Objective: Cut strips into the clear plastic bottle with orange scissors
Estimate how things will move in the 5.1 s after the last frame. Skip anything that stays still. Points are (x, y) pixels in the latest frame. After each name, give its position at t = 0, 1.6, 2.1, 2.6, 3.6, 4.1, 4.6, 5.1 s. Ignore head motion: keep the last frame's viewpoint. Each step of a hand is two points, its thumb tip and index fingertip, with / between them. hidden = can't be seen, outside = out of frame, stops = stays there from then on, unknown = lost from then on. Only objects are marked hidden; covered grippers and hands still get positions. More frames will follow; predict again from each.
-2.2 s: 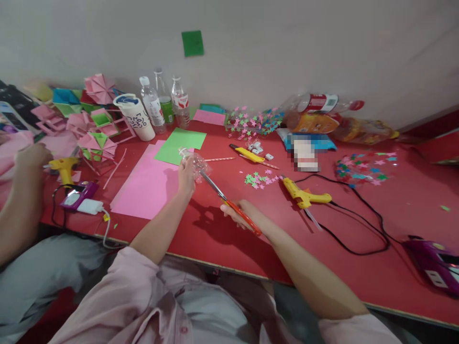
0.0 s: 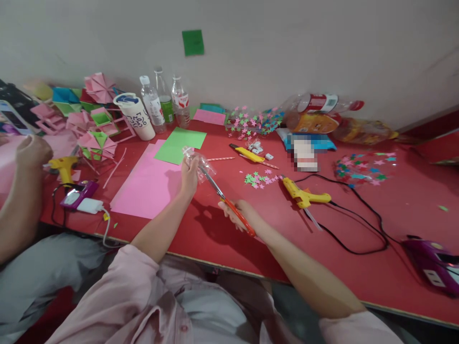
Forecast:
clear plastic bottle top: (199, 164) (201, 165) (203, 166) (205, 167) stops

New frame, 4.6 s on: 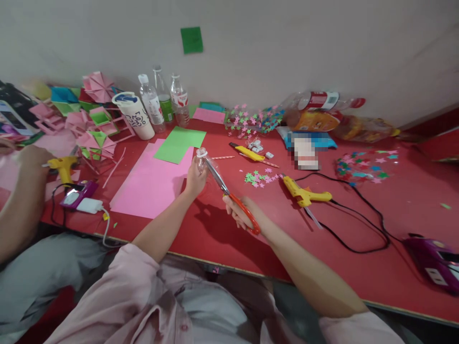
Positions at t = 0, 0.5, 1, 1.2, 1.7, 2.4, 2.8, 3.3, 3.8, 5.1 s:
clear plastic bottle top: (207, 167) (207, 167) (204, 166) (202, 163) (217, 172) (218, 175) (212, 170) (190, 162) (195, 164) (196, 164)
orange-handled scissors: (229, 193) (227, 193) (227, 194) (232, 189) (242, 182) (244, 181) (240, 182) (228, 198) stops
right hand: (217, 195)/(230, 211) (216, 195)/(230, 211) (216, 197)/(226, 215) (220, 192)/(228, 206) (227, 183)/(235, 197) (230, 183)/(235, 198) (228, 183)/(234, 199) (218, 206)/(234, 214) (215, 205)/(229, 215) (215, 203)/(230, 213)

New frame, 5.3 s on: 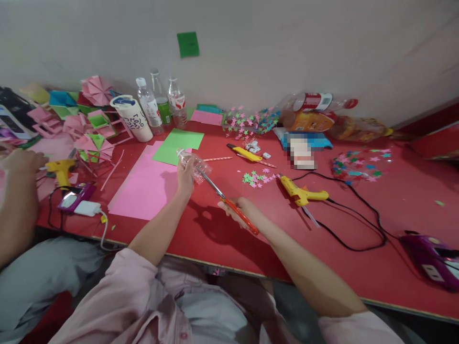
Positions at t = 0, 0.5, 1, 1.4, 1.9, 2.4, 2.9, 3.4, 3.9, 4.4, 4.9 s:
clear plastic bottle top: (194, 164) (196, 165) (196, 165) (196, 164) (199, 165) (198, 164) (202, 167) stops
left hand: (194, 154)/(191, 159) (197, 154)/(194, 158) (197, 155)/(193, 157) (197, 155)/(193, 158) (201, 156)/(195, 159) (201, 155)/(195, 158) (205, 158)/(200, 160) (204, 158)/(199, 159) (206, 161)/(203, 163) stops
right hand: (214, 205)/(229, 213) (212, 204)/(226, 215) (217, 203)/(227, 213) (213, 201)/(226, 214) (212, 200)/(225, 214) (213, 200)/(226, 212) (213, 198)/(226, 212) (213, 199)/(226, 212) (215, 197)/(227, 212) stops

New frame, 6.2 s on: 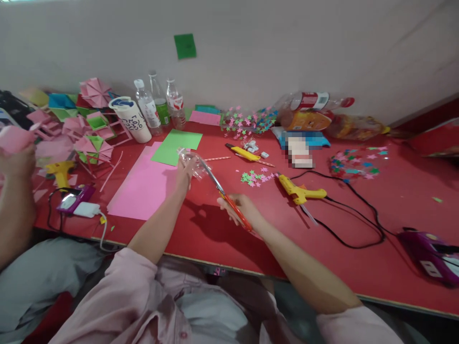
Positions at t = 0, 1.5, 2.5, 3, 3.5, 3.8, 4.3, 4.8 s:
clear plastic bottle top: hidden (217, 176) (187, 163) (194, 164) (193, 165) (193, 165) (190, 162) (190, 162)
orange-handled scissors: (223, 194) (242, 179) (225, 197) (222, 198) stops
right hand: (212, 197)/(225, 209) (225, 179)/(237, 189) (214, 205)/(233, 211) (212, 206)/(227, 213) stops

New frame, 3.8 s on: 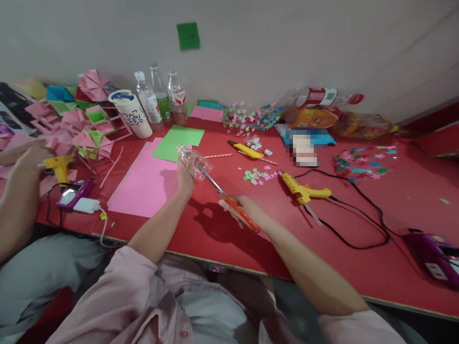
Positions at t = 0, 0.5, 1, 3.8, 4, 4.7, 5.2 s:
clear plastic bottle top: (194, 161) (192, 159) (191, 159) (204, 165) stops
right hand: (214, 204)/(229, 211) (212, 203)/(232, 211) (213, 201)/(230, 211) (215, 195)/(226, 209) (215, 194)/(225, 210) (214, 195)/(226, 209) (218, 193)/(228, 210)

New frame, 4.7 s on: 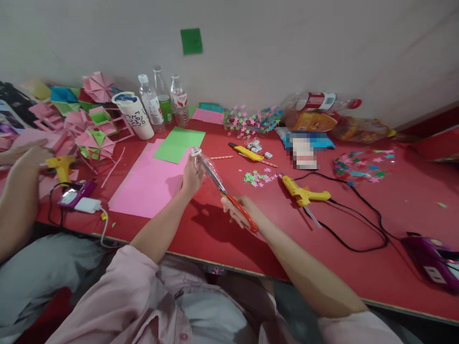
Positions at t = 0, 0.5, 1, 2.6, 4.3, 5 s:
clear plastic bottle top: (204, 166) (204, 165) (207, 167) hidden (225, 177) (222, 177)
orange-handled scissors: (227, 194) (228, 192) (231, 191) (222, 196) (250, 173) (245, 175)
left hand: (205, 160)/(200, 158) (208, 162)/(201, 156) (208, 169)/(206, 157) unknown
right hand: (215, 196)/(227, 211) (219, 195)/(228, 212) (222, 191)/(230, 211) (213, 195)/(222, 216) (240, 182)/(248, 185) (236, 184)/(247, 190)

